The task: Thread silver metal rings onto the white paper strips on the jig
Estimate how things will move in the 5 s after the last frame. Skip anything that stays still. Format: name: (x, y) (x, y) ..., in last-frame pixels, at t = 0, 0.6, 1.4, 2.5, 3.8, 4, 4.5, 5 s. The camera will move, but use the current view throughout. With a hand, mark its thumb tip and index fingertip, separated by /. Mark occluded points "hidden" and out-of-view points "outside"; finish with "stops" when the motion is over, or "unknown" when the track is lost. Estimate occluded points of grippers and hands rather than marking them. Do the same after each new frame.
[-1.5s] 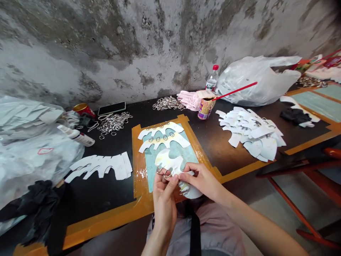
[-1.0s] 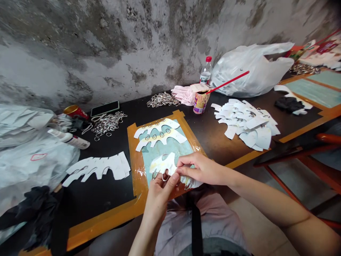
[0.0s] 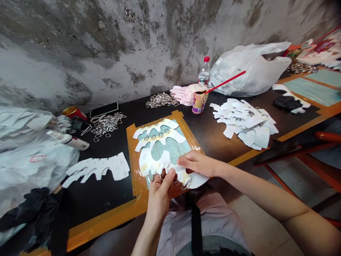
white notched paper strip with rings: (167, 166) (175, 168) (173, 160) (173, 158) (173, 64) (182, 76) (177, 87) (177, 87)
left hand: (173, 170)/(170, 163) (176, 171)/(175, 177) (167, 161)/(176, 167) (178, 167)/(173, 168) (164, 49)/(164, 49) (169, 64)/(170, 64) (134, 121)/(135, 123) (132, 136)/(131, 137)
right hand: (175, 165)/(186, 173) (179, 180)/(177, 183) (175, 164)/(176, 169) (191, 149)/(192, 142) unknown

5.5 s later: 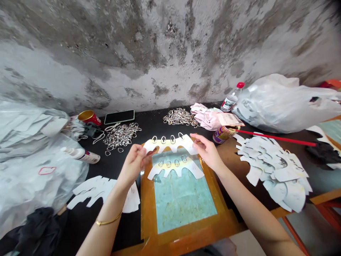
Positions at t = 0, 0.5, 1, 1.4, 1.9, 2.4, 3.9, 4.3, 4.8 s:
white notched paper strip with rings: (170, 144) (175, 172) (182, 179) (183, 183) (183, 187) (183, 189) (184, 198) (184, 201) (182, 201)
left hand: (145, 149)/(145, 153) (135, 172)/(136, 171) (195, 207)/(185, 178) (202, 202)/(181, 178) (209, 215)/(182, 184) (209, 218)/(178, 181) (185, 210)/(186, 198) (185, 211)/(186, 203) (173, 211)/(181, 203)
right hand: (194, 145)/(190, 136) (226, 187)/(226, 184) (213, 206)/(213, 187) (229, 221)/(223, 204) (226, 225)/(224, 211) (226, 225)/(221, 213) (223, 205)/(218, 203) (222, 208)/(218, 205) (225, 206)/(222, 203)

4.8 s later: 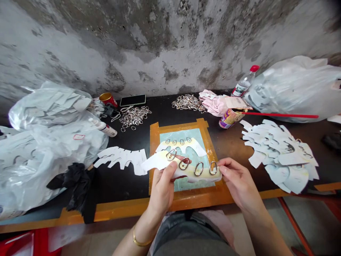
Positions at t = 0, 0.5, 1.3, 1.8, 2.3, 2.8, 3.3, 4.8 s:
white notched paper strip with rings: (184, 166) (189, 157) (199, 171) (199, 170) (199, 168) (197, 172) (200, 169) (202, 168)
left hand: (175, 161)/(181, 160) (173, 154)/(183, 156) (208, 178)/(206, 174) (213, 178)/(209, 175) (212, 176)/(209, 172) (212, 183)/(206, 173) (214, 183)/(214, 183) (215, 173)/(213, 158)
right hand: (220, 168)/(218, 167) (212, 161)/(211, 162) (216, 174)/(212, 173) (223, 170)/(213, 169) (212, 171)/(209, 170) (213, 173)/(213, 178) (215, 170)/(215, 175) (218, 176)/(218, 181)

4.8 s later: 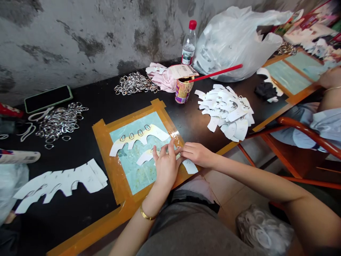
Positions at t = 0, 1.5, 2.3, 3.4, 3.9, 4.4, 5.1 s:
left hand: (180, 153)/(174, 139) (181, 157)/(182, 157) (179, 157)/(178, 160) (179, 158)/(179, 158) (182, 157)/(182, 154) (182, 157)/(178, 151) (181, 157)/(182, 157)

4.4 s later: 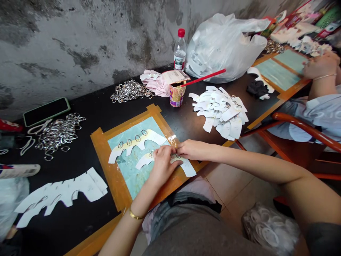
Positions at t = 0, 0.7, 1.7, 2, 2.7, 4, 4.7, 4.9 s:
left hand: (180, 159)/(176, 154) (179, 159)/(180, 160) (180, 159)/(178, 162) (180, 158)/(178, 161) (179, 164)/(179, 166) (178, 163)/(180, 160) (178, 166)/(181, 162) (178, 166)/(181, 162)
right hand: (179, 156)/(181, 159) (183, 161)/(186, 166) (182, 157)/(182, 159) (182, 155)/(180, 157) (179, 158)/(177, 155) (182, 162)/(184, 162) (181, 157)/(180, 159) (179, 160)/(181, 161)

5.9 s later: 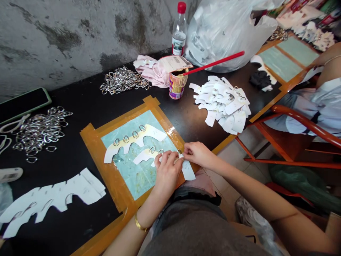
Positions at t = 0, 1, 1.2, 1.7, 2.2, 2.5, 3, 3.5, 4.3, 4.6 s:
white notched paper strip with rings: (164, 155) (165, 156) (165, 154) (166, 155) (166, 155) (167, 155) (166, 156) (169, 159) (170, 158) (171, 160)
left hand: (182, 162)/(184, 161) (177, 164)/(181, 162) (179, 156)/(180, 157) (179, 151)/(177, 157) (180, 153)/(177, 156) (180, 152)/(178, 154) (182, 153)/(178, 156) (182, 151)/(178, 155) (180, 158)/(179, 159) (183, 158)/(186, 152)
right hand: (185, 156)/(188, 157) (184, 157)/(182, 157) (183, 154)/(184, 157) (185, 156)/(183, 157) (185, 156)/(184, 159) (185, 158)/(184, 160) (182, 159)/(182, 161) stops

